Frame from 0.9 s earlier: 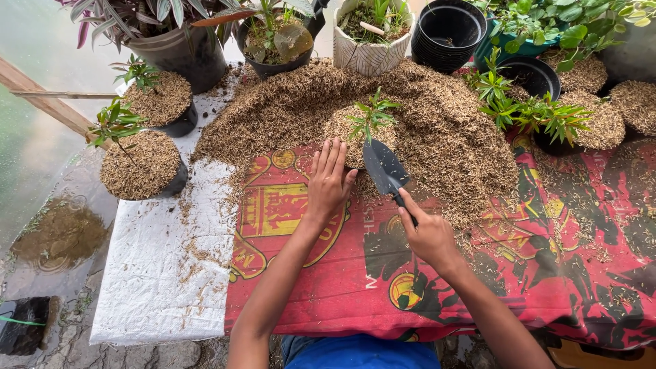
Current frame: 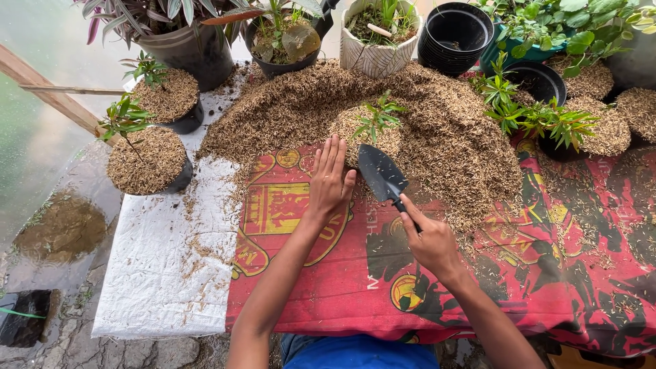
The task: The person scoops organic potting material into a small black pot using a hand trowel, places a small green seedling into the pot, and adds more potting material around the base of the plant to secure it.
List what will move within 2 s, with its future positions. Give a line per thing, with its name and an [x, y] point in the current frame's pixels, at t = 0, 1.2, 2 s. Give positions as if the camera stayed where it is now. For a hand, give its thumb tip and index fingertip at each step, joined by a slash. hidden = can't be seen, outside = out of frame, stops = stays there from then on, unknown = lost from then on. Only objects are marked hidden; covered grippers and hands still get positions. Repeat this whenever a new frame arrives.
dark hand trowel: [386, 178] [385, 129] [407, 166]
left hand: [355, 171]/[345, 141] [357, 151]/[345, 124] [358, 161]/[342, 132]
right hand: [406, 219]/[400, 198] [412, 150]/[403, 139] [425, 201]/[421, 185]

